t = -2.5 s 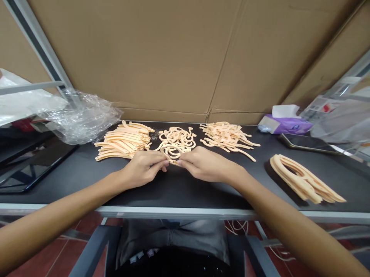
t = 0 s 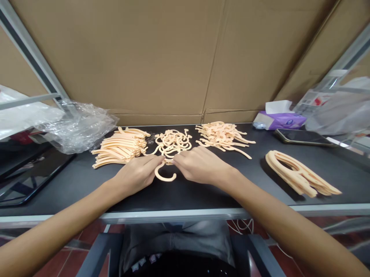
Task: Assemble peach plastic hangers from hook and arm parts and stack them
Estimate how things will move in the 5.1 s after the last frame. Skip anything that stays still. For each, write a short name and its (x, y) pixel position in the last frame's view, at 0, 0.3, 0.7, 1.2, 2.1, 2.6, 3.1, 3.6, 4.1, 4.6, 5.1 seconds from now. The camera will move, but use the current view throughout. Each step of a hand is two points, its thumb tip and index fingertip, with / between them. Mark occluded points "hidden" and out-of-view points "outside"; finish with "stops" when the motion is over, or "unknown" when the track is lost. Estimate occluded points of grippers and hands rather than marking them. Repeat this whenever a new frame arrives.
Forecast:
peach plastic hanger hook: (164, 172) (165, 166) (167, 157) (167, 157) (166, 169) (168, 171) (166, 162) (166, 160) (166, 160) (164, 170) (164, 164)
left hand: (158, 165)/(164, 162) (157, 164)/(166, 161) (163, 169)/(162, 167) (164, 165)/(164, 166) (160, 172)/(165, 173) (163, 175)/(169, 176) (163, 172)/(169, 172) (163, 169)/(169, 168) (163, 168)/(169, 167) (164, 167)/(170, 163) (166, 166)/(168, 163)
right hand: (177, 162)/(181, 166) (178, 161)/(181, 164) (179, 160)/(182, 164) (179, 159)/(183, 164) (183, 167)/(182, 173) (182, 169)/(182, 173) (180, 166)/(181, 172) (178, 163)/(181, 170) (178, 163)/(180, 169) (178, 163)/(178, 167) (176, 167)/(175, 169)

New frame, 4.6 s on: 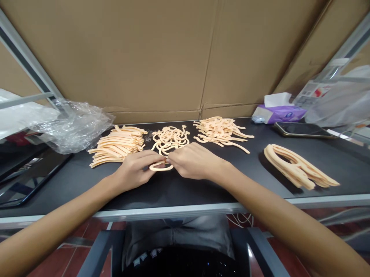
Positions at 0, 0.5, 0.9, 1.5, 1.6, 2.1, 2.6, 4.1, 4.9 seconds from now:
peach plastic hanger hook: (160, 167) (160, 161) (159, 157) (154, 159) (155, 154) (143, 137) (145, 132) (111, 117) (110, 111)
peach plastic hanger arm: hidden hidden hidden (171, 163) (174, 163) (173, 152) (166, 153) hidden hidden
left hand: (161, 164)/(167, 160) (163, 163)/(165, 160) (160, 162)/(162, 165) (161, 164)/(164, 163) (161, 163)/(163, 163) (155, 153)/(152, 155) (153, 154)/(160, 150) (122, 129)/(124, 133) (123, 131)/(125, 137)
right hand: (175, 160)/(175, 164) (173, 164)/(172, 166) (171, 166)/(173, 166) (171, 165)/(172, 167) (170, 165)/(173, 167) (175, 157)/(178, 151) (173, 152)/(170, 151) (120, 166)/(120, 161) (159, 138)/(157, 140)

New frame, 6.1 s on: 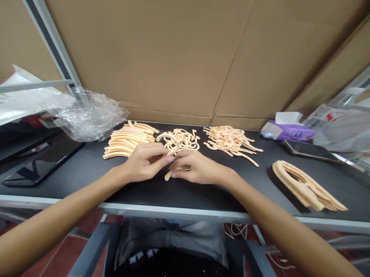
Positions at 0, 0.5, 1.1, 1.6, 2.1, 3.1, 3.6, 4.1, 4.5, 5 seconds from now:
peach plastic hanger hook: (168, 141) (171, 148) (168, 147) (171, 148) (167, 149) (169, 152) (168, 153) (169, 149) (169, 150) (169, 157)
peach plastic hanger arm: (180, 170) (199, 172) (202, 171) (200, 173) (202, 172) (201, 170) (201, 170) (195, 168) stops
left hand: (172, 158)/(167, 164) (175, 163)/(175, 165) (173, 161)/(172, 161) (174, 163)/(174, 163) (175, 164)/(174, 165) (174, 164)/(176, 163) (174, 164)/(175, 164) (174, 162)/(174, 164) (173, 163)/(173, 163) (171, 166)/(176, 165)
right hand: (171, 176)/(168, 176) (183, 161)/(183, 165) (184, 164)/(187, 169) (181, 166)/(187, 173) (183, 166)/(189, 174) (185, 163)/(191, 171) (186, 164)/(195, 172) (185, 162)/(193, 171) (184, 162)/(191, 172) (184, 165)/(188, 174)

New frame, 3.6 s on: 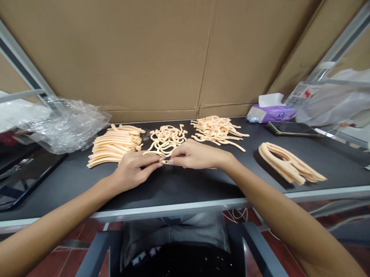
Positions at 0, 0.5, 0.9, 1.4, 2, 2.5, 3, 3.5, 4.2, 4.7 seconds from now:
peach plastic hanger hook: (153, 153) (154, 149) (153, 149) (154, 157) (155, 162) (162, 157) (162, 160) (162, 164) (162, 155) (158, 145)
peach plastic hanger arm: (188, 165) (181, 164) (180, 164) (181, 166) (181, 168) (182, 169) (183, 173) (190, 175) (188, 173) (176, 163)
left hand: (160, 163)/(162, 163) (160, 161)/(161, 163) (159, 162)/(160, 162) (158, 166)/(162, 164) (160, 167)/(165, 169) (161, 169)/(168, 168) (160, 172)/(167, 170) (160, 172)/(170, 171) (162, 167)/(164, 169) (158, 157)/(158, 160)
right hand: (172, 161)/(182, 168) (171, 160)/(181, 167) (170, 160)/(178, 169) (171, 163)/(177, 170) (172, 164)/(178, 170) (170, 166)/(176, 173) (170, 169)/(178, 177) (172, 169)/(182, 177) (164, 168)/(177, 174) (167, 165)/(173, 164)

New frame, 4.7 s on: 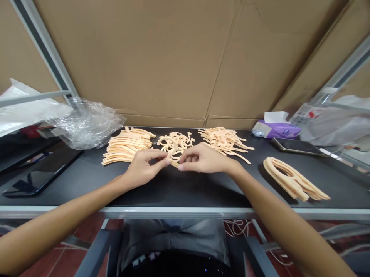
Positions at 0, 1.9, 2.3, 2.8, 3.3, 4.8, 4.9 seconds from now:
peach plastic hanger hook: (171, 149) (171, 148) (171, 149) (171, 149) (171, 148) (162, 144) (163, 140)
thin peach hanger end piece: hidden (210, 138) (211, 127) (206, 125) (196, 138) (198, 163) (198, 163)
left hand: (170, 160)/(169, 163) (169, 158)/(168, 160) (169, 158)/(169, 160) (169, 158)/(169, 161) (168, 158)/(168, 160) (164, 155)/(162, 158) (163, 156)/(158, 162)
right hand: (178, 168)/(182, 168) (209, 138)/(208, 143) (211, 122)/(209, 125) (203, 127)/(206, 128) (194, 140)/(195, 143) (191, 168)/(201, 172) (191, 168)/(203, 171)

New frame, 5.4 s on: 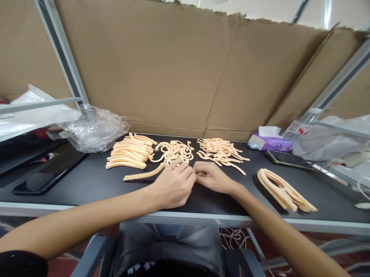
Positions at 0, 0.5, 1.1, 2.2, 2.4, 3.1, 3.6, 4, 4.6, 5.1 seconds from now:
peach plastic hanger hook: (162, 149) (161, 153) (156, 158) (157, 157) (157, 157) (158, 157) (158, 155) (159, 155) (158, 156) (158, 153)
thin peach hanger end piece: (201, 174) (199, 173) (204, 173) (205, 180) (204, 179) (204, 182) (204, 183) (204, 182) (203, 182) (205, 178)
left hand: (192, 185)/(190, 181) (187, 176)/(186, 177) (184, 177)/(188, 178) (189, 179)/(188, 182) (189, 179)/(188, 183) (190, 179)/(189, 185) (191, 180)/(190, 187) (191, 180)/(189, 187) (188, 179)/(191, 183) (193, 177)/(196, 180)
right hand: (190, 175)/(198, 181) (189, 176)/(200, 181) (200, 173)/(200, 177) (201, 178)/(202, 184) (200, 178)/(202, 185) (199, 180)/(203, 188) (200, 178)/(201, 186) (200, 178)/(204, 188) (202, 179)/(201, 187) (204, 176)/(200, 181)

